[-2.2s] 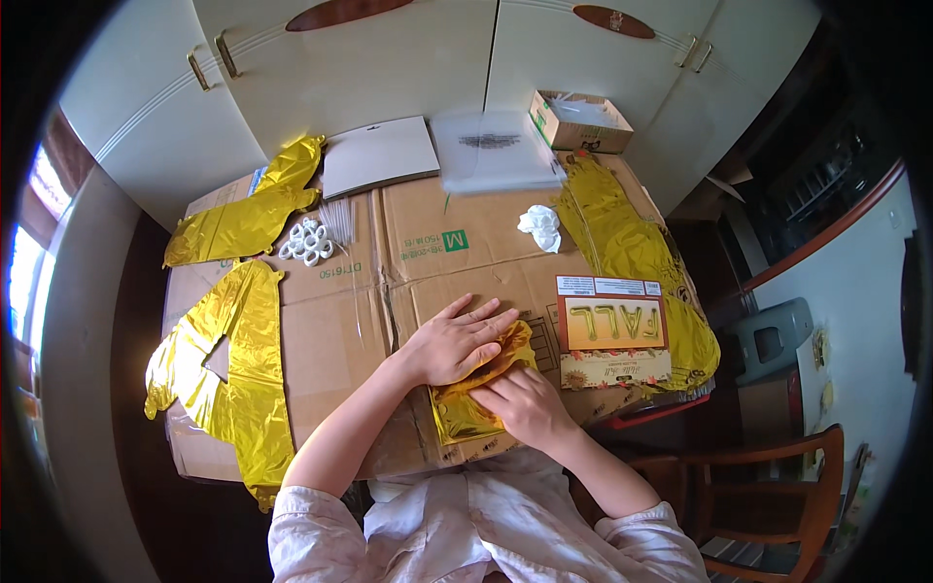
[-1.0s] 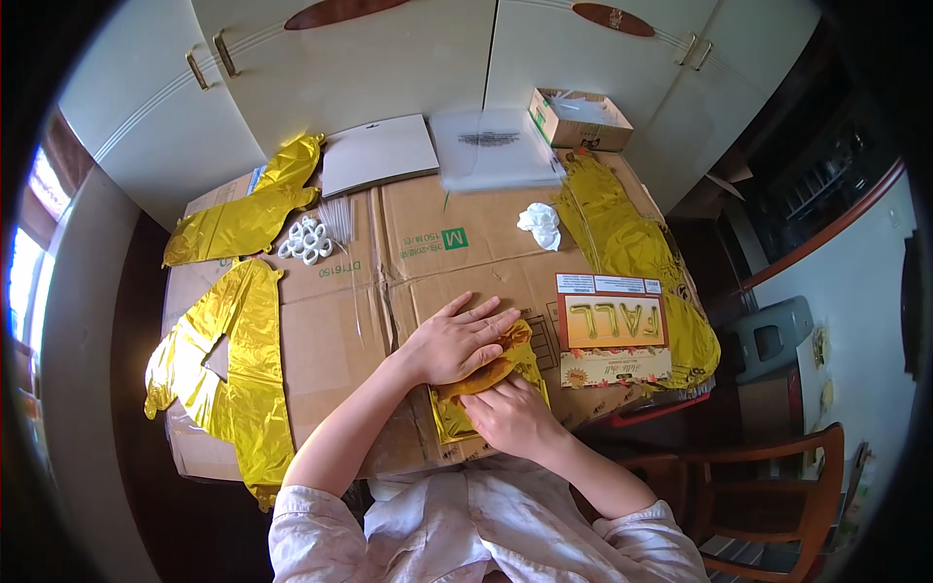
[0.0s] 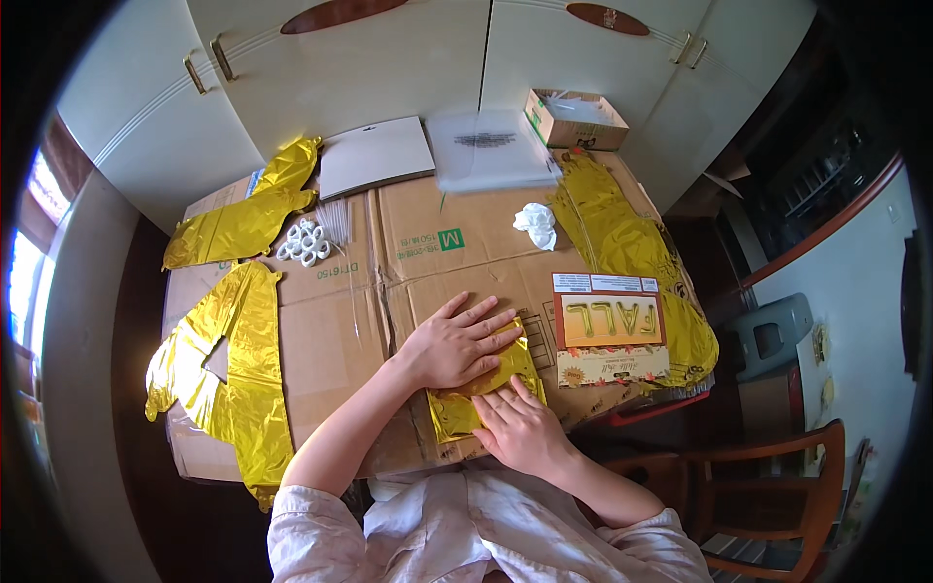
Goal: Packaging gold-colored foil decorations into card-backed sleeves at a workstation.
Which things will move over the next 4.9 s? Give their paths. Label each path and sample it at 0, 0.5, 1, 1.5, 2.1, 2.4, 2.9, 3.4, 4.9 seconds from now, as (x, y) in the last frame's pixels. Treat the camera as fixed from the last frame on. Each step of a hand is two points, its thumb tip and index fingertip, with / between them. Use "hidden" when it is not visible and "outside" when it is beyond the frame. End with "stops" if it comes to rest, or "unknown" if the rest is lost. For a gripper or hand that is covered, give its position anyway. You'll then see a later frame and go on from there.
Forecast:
left hand: (497, 362)/(519, 325) (496, 366)/(522, 328) (496, 360)/(521, 329) (498, 371)/(522, 329) (492, 360)/(521, 329) (491, 359)/(520, 329) (492, 366)/(522, 330) (501, 373)/(531, 354) (498, 351)/(526, 318)
right hand: (477, 429)/(479, 397) (487, 426)/(485, 397) (452, 436)/(447, 405) (465, 435)/(461, 404) (487, 423)/(483, 394) (489, 420)/(481, 394) (488, 425)/(482, 394) (488, 430)/(480, 398) (481, 426)/(476, 394)

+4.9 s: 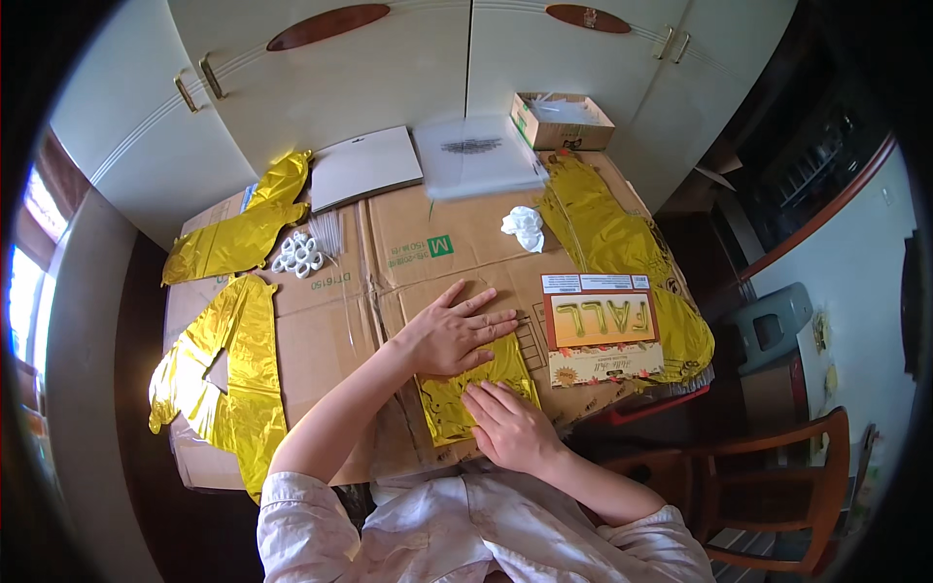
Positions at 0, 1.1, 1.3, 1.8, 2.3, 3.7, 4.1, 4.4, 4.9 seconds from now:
left hand: (490, 354)/(517, 320) (471, 428)/(463, 377) (482, 432)/(458, 374) unknown
right hand: (475, 429)/(469, 397) (474, 430)/(470, 396) (478, 431)/(472, 403) (476, 382)/(482, 335) unknown

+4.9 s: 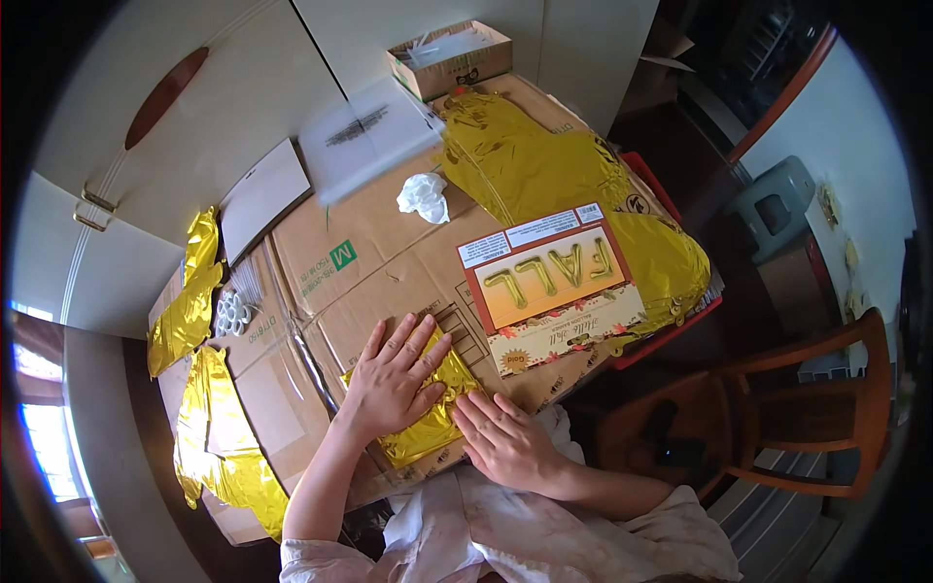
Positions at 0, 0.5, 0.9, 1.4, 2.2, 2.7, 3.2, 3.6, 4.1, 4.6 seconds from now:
folded gold foil balloon: (417, 399) (417, 399) (423, 401) (372, 367) (439, 444) (401, 414) (349, 398) (354, 405) (444, 393) (423, 406)
FALL printed backing card: (551, 289) (551, 289) (551, 289) (551, 288) (547, 341) (497, 368) (538, 288) (491, 369) (453, 367) (471, 364)
left hand: (439, 387)/(445, 334) (440, 382)/(441, 331) (406, 386)/(381, 356) (348, 368)/(331, 358) (458, 480)/(446, 483) (416, 445)/(404, 423) (331, 450)/(325, 417) (345, 431)/(339, 414) (429, 431)/(445, 408) (375, 418)/(414, 408)
right hand: (465, 447)/(459, 409) (479, 429)/(475, 385) (484, 430)/(479, 393) (528, 400)/(537, 325) (551, 406)/(538, 391) (499, 452)/(485, 441) (628, 344)/(630, 322) (494, 299)/(481, 291) (437, 302)/(424, 280) (433, 309)/(411, 297)

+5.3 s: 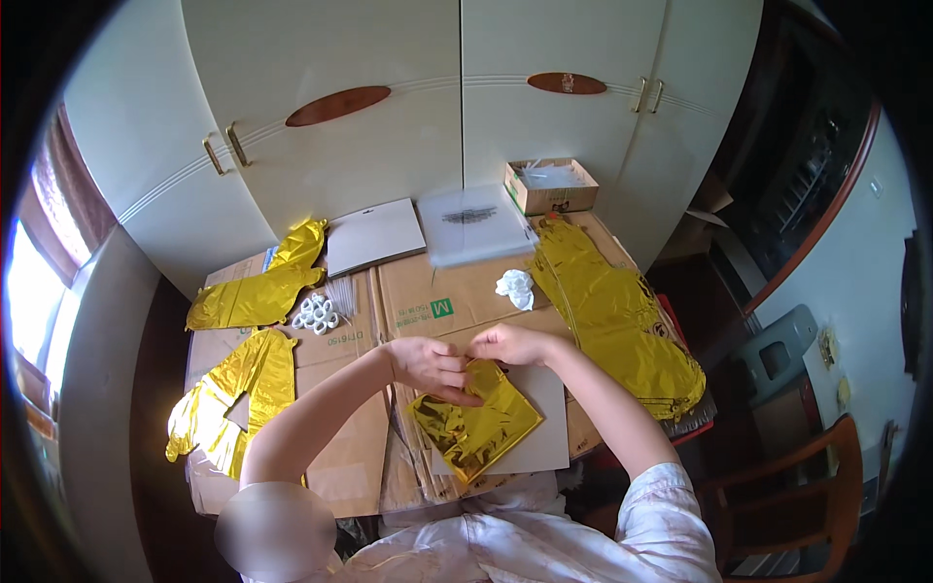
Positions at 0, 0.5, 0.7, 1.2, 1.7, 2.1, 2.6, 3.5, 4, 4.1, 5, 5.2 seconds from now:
folded gold foil balloon: (475, 418) (493, 423) (497, 428) (502, 425) (501, 424) (497, 424) (499, 428) (435, 465) (428, 454) (430, 454) (417, 456) (413, 456)
FALL printed backing card: (500, 415) (502, 417) (504, 418) (505, 416) (505, 416) (504, 417) (501, 421) (438, 457) (430, 446) (432, 446) (419, 448) (416, 447)
clear plastic sleeve with warning text: hidden hidden hidden hidden hidden hidden hidden (478, 222) (475, 224) (477, 223) (475, 212) (473, 190)
left hand: (451, 380)/(480, 399) (440, 385)/(459, 351) (483, 452)/(476, 407) (513, 453)/(498, 398) (514, 455)/(488, 393) (497, 443)/(465, 382) (502, 516)/(512, 508) (450, 533)/(433, 506) (427, 503)/(436, 504) (436, 508)/(438, 500) (418, 500)/(429, 502) (413, 500)/(429, 504)
right hand: (471, 356)/(464, 359) (518, 384)/(515, 373) (527, 393)/(524, 383) (531, 391)/(538, 370) (499, 442)/(506, 389) (497, 444)/(506, 388) (513, 403)/(517, 369) (492, 260)/(488, 250) (488, 259)/(486, 263) (488, 259)/(488, 260) (499, 208)/(501, 206) (495, 180)/(497, 180)

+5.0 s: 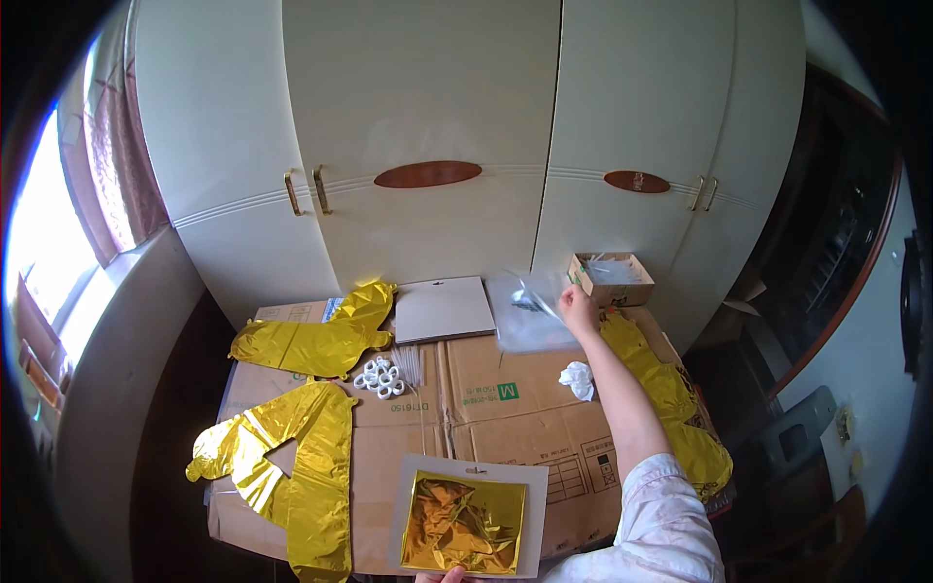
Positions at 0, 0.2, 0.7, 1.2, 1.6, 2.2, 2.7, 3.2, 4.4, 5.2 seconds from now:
folded gold foil balloon: (465, 525) (462, 525) (422, 504) (466, 523) (472, 530) (474, 536) (475, 540) (476, 550) (485, 524) (510, 508)
FALL printed backing card: (468, 517) (466, 517) (425, 498) (467, 518) (472, 524) (473, 531) (474, 535) (474, 544) (484, 520) (508, 504)
clear plastic sleeve with warning text: (536, 299) (544, 282) (505, 402) (508, 425) (497, 432) (497, 440) (499, 446) (497, 452) (491, 482) (510, 490)
left hand: (461, 565)/(470, 567) (457, 565)/(471, 569) (425, 544)/(437, 541) (465, 565)/(479, 560) (466, 566)/(482, 566) (469, 574)/(485, 576) (470, 575)/(485, 577) outside (476, 564)/(493, 569) (500, 549)/(517, 553)
right hand: (560, 298)/(561, 296) (565, 275)/(568, 275) (492, 437)/(497, 439) (481, 465)/(490, 464) (477, 477)/(481, 476) (472, 484)/(474, 482) (469, 486)/(470, 484) (465, 487)/(466, 485) (477, 523)/(470, 516) (530, 542)/(528, 535)

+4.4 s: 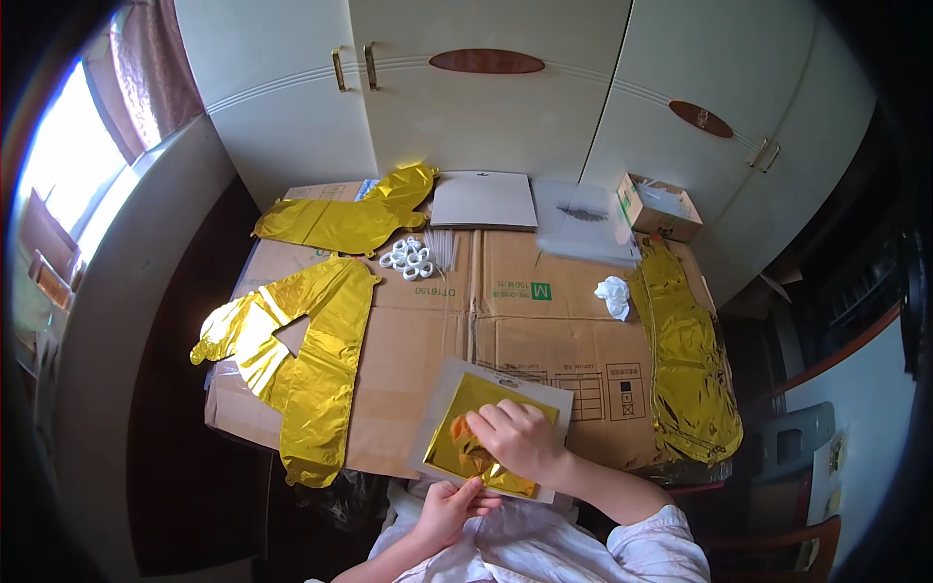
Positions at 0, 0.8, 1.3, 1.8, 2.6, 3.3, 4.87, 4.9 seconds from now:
folded gold foil balloon: (493, 434) (522, 420) (521, 446) (522, 435) (518, 424) (518, 422) (542, 343) (541, 341)
FALL printed backing card: (493, 430) (521, 416) (518, 440) (519, 428) (516, 417) (514, 415) (537, 336) (536, 335)
clear plastic sleeve with warning text: (510, 386) (527, 400) (521, 429) (520, 424) (516, 417) (515, 415) (539, 335) (538, 333)
left hand: (475, 478)/(490, 487) (503, 465)/(519, 473) (498, 501)/(510, 500) (497, 497)/(505, 502) (505, 523)/(514, 504) (514, 516)/(521, 482) (493, 379)/(505, 361) (494, 378)/(505, 360)
right hand: (486, 430)/(481, 421) (537, 463)/(537, 453) (530, 486)/(530, 473) (521, 487)/(512, 464) (528, 480)/(531, 470) (525, 480)/(523, 459) (546, 394)/(544, 364) (545, 392)/(543, 362)

